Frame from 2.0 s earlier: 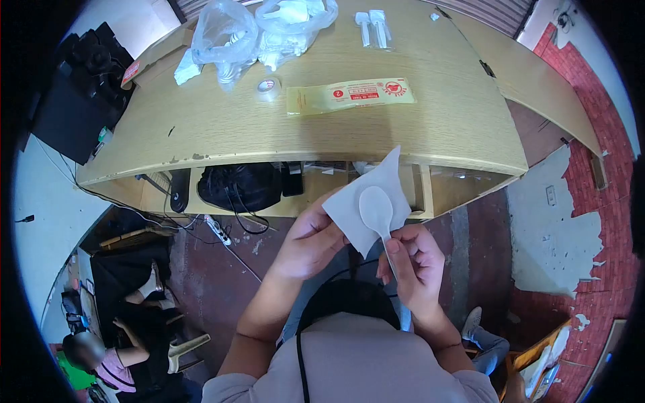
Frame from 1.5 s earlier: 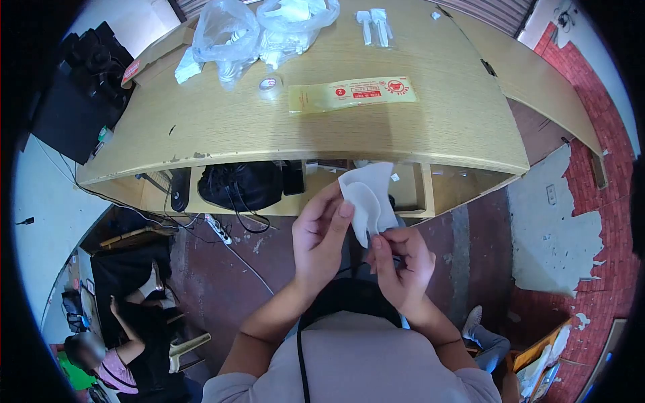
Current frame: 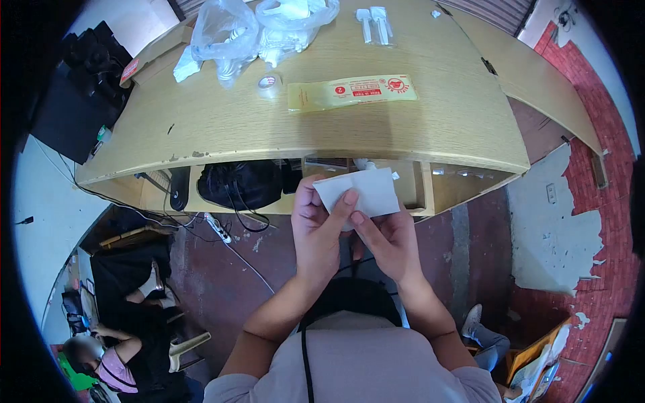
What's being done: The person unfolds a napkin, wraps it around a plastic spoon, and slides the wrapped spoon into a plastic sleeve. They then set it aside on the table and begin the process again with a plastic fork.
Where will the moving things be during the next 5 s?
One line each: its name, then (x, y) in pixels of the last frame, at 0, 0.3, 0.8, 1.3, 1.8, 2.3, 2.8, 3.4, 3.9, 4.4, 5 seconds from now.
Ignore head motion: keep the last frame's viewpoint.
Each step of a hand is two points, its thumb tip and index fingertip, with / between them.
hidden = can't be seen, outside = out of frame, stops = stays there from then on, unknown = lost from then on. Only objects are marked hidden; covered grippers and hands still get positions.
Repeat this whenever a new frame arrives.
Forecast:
left hand: (347, 193)/(333, 181) (350, 197)/(336, 184) (346, 199)/(337, 179) (347, 201)/(341, 187) (345, 203)/(333, 181) (344, 202)/(341, 195) (345, 198)/(340, 192) (350, 197)/(343, 189) (354, 192)/(345, 180) (345, 201)/(339, 199) (338, 201)/(337, 196)
right hand: (355, 215)/(360, 191) (357, 218)/(363, 195) (361, 210)/(365, 194) (365, 209)/(368, 203) (362, 208)/(366, 204) (364, 208)/(369, 205) (361, 209)/(367, 205) (361, 207)/(363, 195) (362, 209)/(362, 200) (359, 209)/(361, 202) (354, 213)/(357, 202)

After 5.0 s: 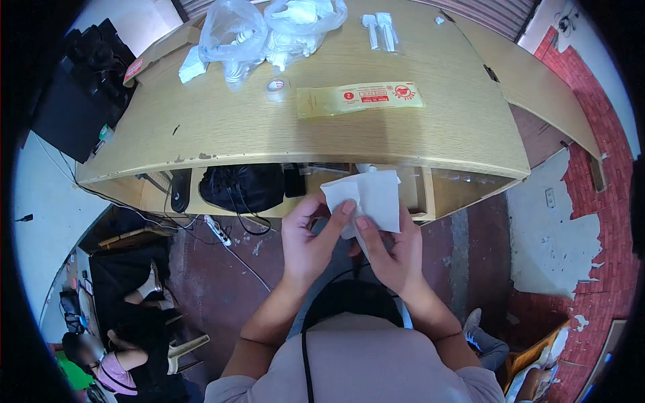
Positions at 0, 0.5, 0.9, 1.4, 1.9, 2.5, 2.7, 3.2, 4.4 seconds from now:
white paper napkin: (365, 200) (352, 199) (360, 206) (346, 202) (342, 201) (341, 203) (342, 206) (345, 209) (368, 185)
white plastic spoon: hidden (350, 243) (355, 245) (353, 246) (350, 244) (349, 246) (349, 248) (350, 250) (362, 247)
left hand: (348, 205)/(347, 200) (337, 207)/(334, 200) (343, 211)/(341, 210) (343, 213)/(338, 213) (341, 212)/(336, 213) (340, 215)/(335, 215) (340, 217)/(336, 216) (341, 220)/(337, 219) (362, 201)/(361, 184)
right hand: (363, 217)/(366, 207) (392, 43)/(390, 41) (317, 21)/(313, 20) (311, 34)/(322, 28) (311, 28)/(323, 23) (306, 26)/(315, 27) (301, 28)/(313, 25) (307, 13)/(312, 19) (410, 256)/(412, 257)

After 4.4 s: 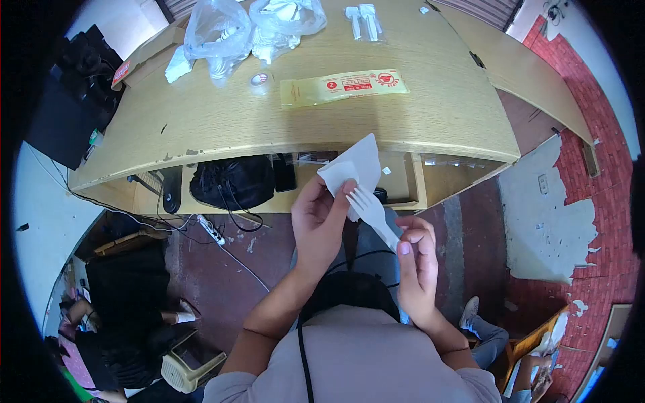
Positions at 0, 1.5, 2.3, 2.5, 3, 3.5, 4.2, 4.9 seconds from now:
white paper napkin: (353, 171) (345, 164) (343, 165) (343, 165) (344, 166) (339, 169) (345, 177) (340, 188)
white plastic fork: (379, 223) (362, 211) (355, 208) (354, 207) (355, 205) (352, 206) (349, 210) (360, 224)
left hand: (348, 187)/(346, 171) (336, 180)/(337, 161) (322, 178)/(334, 166) (332, 181)/(335, 163) (331, 179)/(338, 164) (331, 185)/(333, 166) (328, 184)/(330, 164) (325, 193)/(343, 160)
right hand: (400, 242)/(402, 242) (382, 232)/(379, 235) (373, 227)/(377, 230) (373, 227)/(377, 226) (372, 223)/(377, 214) (369, 224)/(368, 216) (363, 226)/(357, 224) (370, 228)/(354, 237)

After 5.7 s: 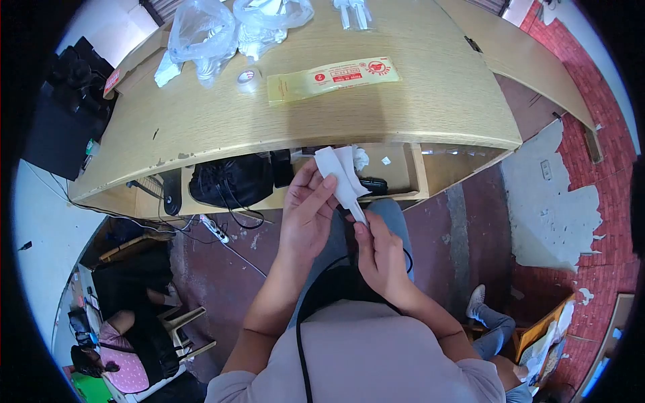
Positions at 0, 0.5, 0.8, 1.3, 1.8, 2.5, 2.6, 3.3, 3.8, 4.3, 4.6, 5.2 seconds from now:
white paper napkin: (341, 174) (349, 176) (346, 179) (350, 190) (344, 187) (348, 188) (348, 189) (345, 206) (352, 210) (353, 213) (359, 224) (346, 212)
white plastic spoon: (356, 211) (360, 213) (357, 217) (361, 228) (359, 219) (359, 223) (359, 223) hidden hidden hidden hidden (337, 246)
white plastic fork: (359, 211) (362, 213) (361, 217) (364, 228) (361, 219) (360, 223) (360, 223) hidden hidden hidden hidden (337, 246)
left hand: (328, 179)/(328, 153) (318, 174)/(339, 156) (321, 174)/(345, 154) (340, 190)/(352, 160) (342, 184)/(341, 160) (335, 190)/(347, 164) (337, 193)/(349, 165) (343, 226)/(343, 187) (345, 230)/(349, 189) (344, 231)/(343, 183) (348, 238)/(350, 189) (346, 226)/(350, 190)
right hand: (356, 227)/(357, 214) (367, 223)/(354, 235) (370, 224)/(355, 237) (373, 233)/(373, 250) (364, 227)/(359, 216) (363, 228)/(351, 229) (363, 229)/(350, 230) (359, 217)/(369, 204) (362, 215)/(370, 207) (368, 203)/(369, 196) (377, 214)/(368, 208) (380, 206)/(379, 196)

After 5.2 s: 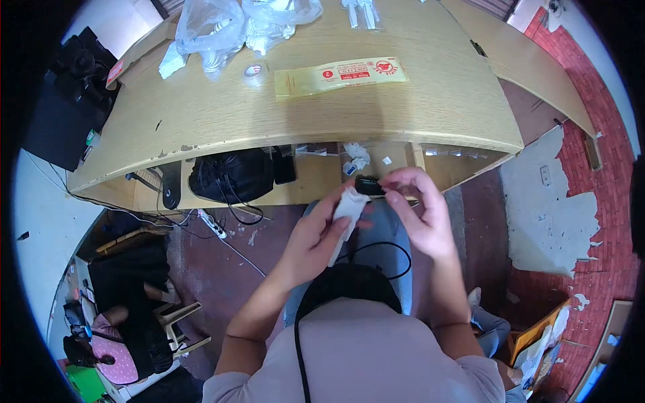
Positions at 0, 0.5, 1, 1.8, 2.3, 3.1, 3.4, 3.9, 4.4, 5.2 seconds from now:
white paper napkin: (350, 209) (351, 206) (356, 219) (372, 50) (370, 53) stops
white plastic spoon: (340, 243) (358, 239) (379, 170) (401, 77) stops
white plastic fork: (340, 243) (359, 239) (380, 170) (403, 77) stops
left hand: (350, 223)/(354, 187) (354, 218)/(346, 178) (352, 228)/(346, 181) (280, 81)/(270, 92) (277, 72)/(263, 87) (280, 85)/(268, 93) (285, 72)/(275, 76) (283, 78)/(270, 81) (279, 79)/(280, 81) (279, 80)/(290, 76)
right hand: (384, 204)/(384, 194) (359, 227)/(355, 212) (370, 234)/(368, 222) (385, 55)/(380, 58) (383, 57)/(380, 62) stops

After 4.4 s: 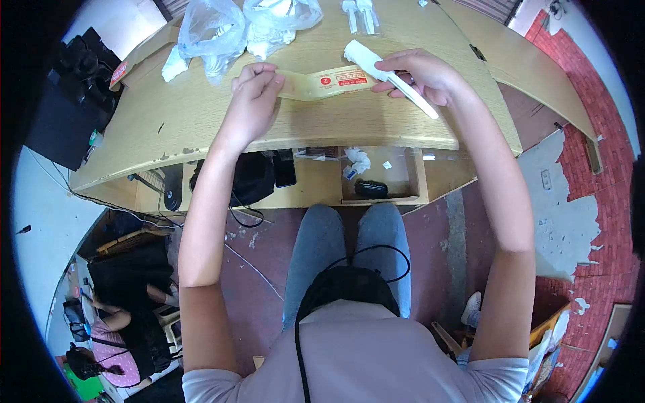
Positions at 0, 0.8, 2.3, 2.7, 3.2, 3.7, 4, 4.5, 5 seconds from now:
white paper napkin: (366, 59) (365, 60) (366, 59) (365, 60) (365, 60) (405, 68) (394, 209) (378, 223) (403, 209)
white plastic spoon: (397, 82) (397, 82) (396, 82) (396, 83) (397, 82) (434, 111) (408, 233) (394, 248) (405, 241)
white plastic fork: (398, 82) (398, 83) (398, 82) (398, 83) (399, 82) (437, 111) (410, 233) (396, 248) (408, 242)
clear plastic sleeve: hidden hidden (266, 78) (256, 88) (226, 111) (305, 207) (351, 259) (368, 248) (377, 231)
left hand: (279, 84)/(279, 86) (279, 86)/(289, 81) (247, 81)/(245, 76) (231, 83)/(224, 70) (181, 110)/(181, 101) (291, 285)/(297, 284) (354, 241)/(356, 241) (368, 226)/(368, 216) (379, 262)/(384, 243)
right hand: (377, 65)/(377, 69) (377, 65)/(377, 69) (376, 65)/(377, 70) (376, 64)/(376, 68) (376, 65)/(377, 69) (430, 95)/(410, 90) (410, 223)/(399, 211) (391, 237)/(384, 228) (411, 224)/(400, 214)

